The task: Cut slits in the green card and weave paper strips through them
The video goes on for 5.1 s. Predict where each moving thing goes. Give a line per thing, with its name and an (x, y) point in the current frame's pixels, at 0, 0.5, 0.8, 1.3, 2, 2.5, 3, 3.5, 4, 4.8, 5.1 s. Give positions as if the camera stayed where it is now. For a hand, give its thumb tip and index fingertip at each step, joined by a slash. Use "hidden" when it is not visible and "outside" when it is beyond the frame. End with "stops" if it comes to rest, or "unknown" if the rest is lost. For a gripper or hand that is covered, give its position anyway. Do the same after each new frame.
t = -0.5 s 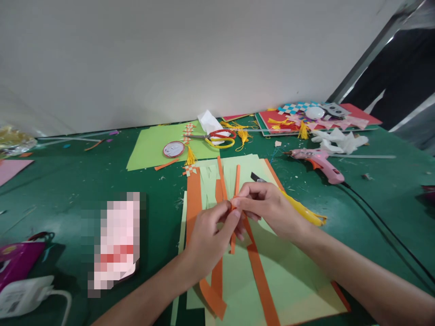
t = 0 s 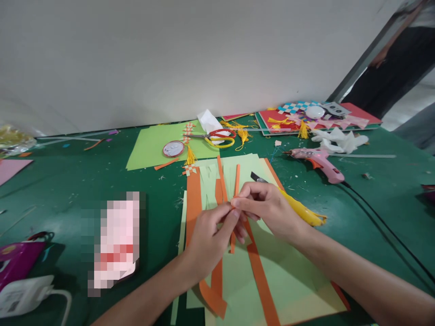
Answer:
folded orange paper strip: (211, 254) (213, 254) (215, 252) (217, 247) (217, 244) (220, 237) (223, 231) (224, 227) (227, 224) (230, 218) (231, 217)
left hand: (241, 209)/(248, 228) (242, 209)/(245, 230) (241, 208)/(244, 230) (243, 210)/(246, 231) (242, 210)/(247, 230) (240, 209)/(243, 233) (242, 209)/(242, 234) (239, 207)/(243, 232) (242, 208)/(244, 231) (241, 207)/(242, 231) (242, 209)/(247, 231)

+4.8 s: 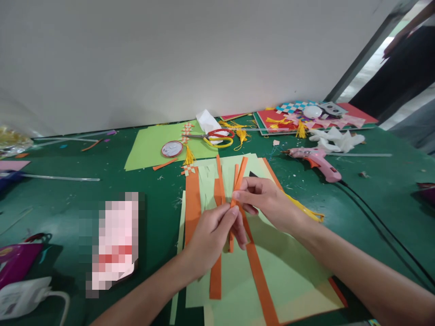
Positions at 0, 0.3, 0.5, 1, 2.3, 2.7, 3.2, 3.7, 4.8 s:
folded orange paper strip: (228, 217) (229, 216) (230, 214) (230, 211) (233, 205) (234, 202) (235, 198) (236, 193) (239, 187)
right hand: (232, 193)/(243, 203) (230, 201)/(241, 209) stops

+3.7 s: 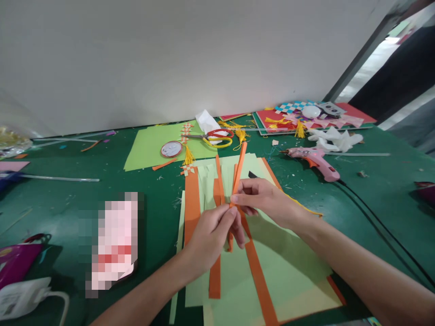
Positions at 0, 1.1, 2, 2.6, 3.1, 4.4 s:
folded orange paper strip: (235, 193) (238, 186) (243, 179) (246, 175) (244, 171) (243, 168)

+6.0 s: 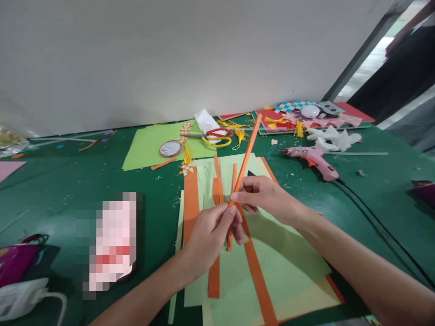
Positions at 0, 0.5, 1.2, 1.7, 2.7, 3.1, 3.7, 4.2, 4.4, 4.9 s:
folded orange paper strip: (246, 161) (252, 160) (256, 158) (256, 158) (269, 156) (265, 158) (267, 160) (259, 167) (256, 171) (247, 182)
right hand: (229, 199)/(240, 205) (229, 202)/(238, 206) (228, 198)/(238, 206) (229, 196)/(236, 205) (228, 202)/(238, 210) (231, 198)/(248, 206) (229, 203)/(239, 209) (231, 203)/(245, 210) (232, 198)/(247, 207) (233, 197)/(249, 206)

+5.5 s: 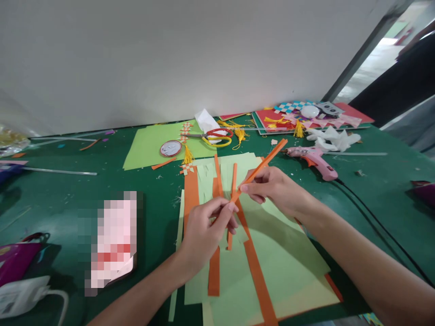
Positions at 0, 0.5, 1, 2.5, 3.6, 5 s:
folded orange paper strip: (241, 188) (238, 193) (232, 207) (222, 224) (221, 228) (225, 232)
right hand: (236, 190)/(258, 201) (238, 190)/(258, 201) (233, 202)/(246, 208) (246, 179)/(255, 187) (242, 202)/(243, 206) (235, 191)/(247, 200)

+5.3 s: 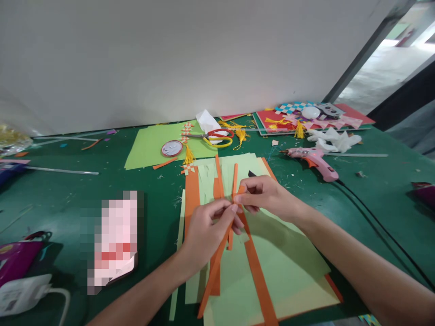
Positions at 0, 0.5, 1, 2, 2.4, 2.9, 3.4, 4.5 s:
folded orange paper strip: (222, 246) (220, 257) (241, 263) (248, 227) (244, 218) (233, 206) (224, 196) (198, 177)
left hand: (239, 205)/(242, 221) (240, 205)/(242, 221) (242, 207)/(236, 223) (227, 194)/(221, 207) (234, 196)/(228, 212) (228, 192)/(224, 208) (227, 191)/(223, 207) (226, 188)/(223, 202)
right hand: (234, 201)/(245, 207) (233, 197)/(243, 206) (235, 190)/(239, 197) (233, 207)/(240, 211) (233, 202)/(241, 207) (236, 205)/(243, 208) (236, 206)/(243, 207) (238, 204)/(242, 204)

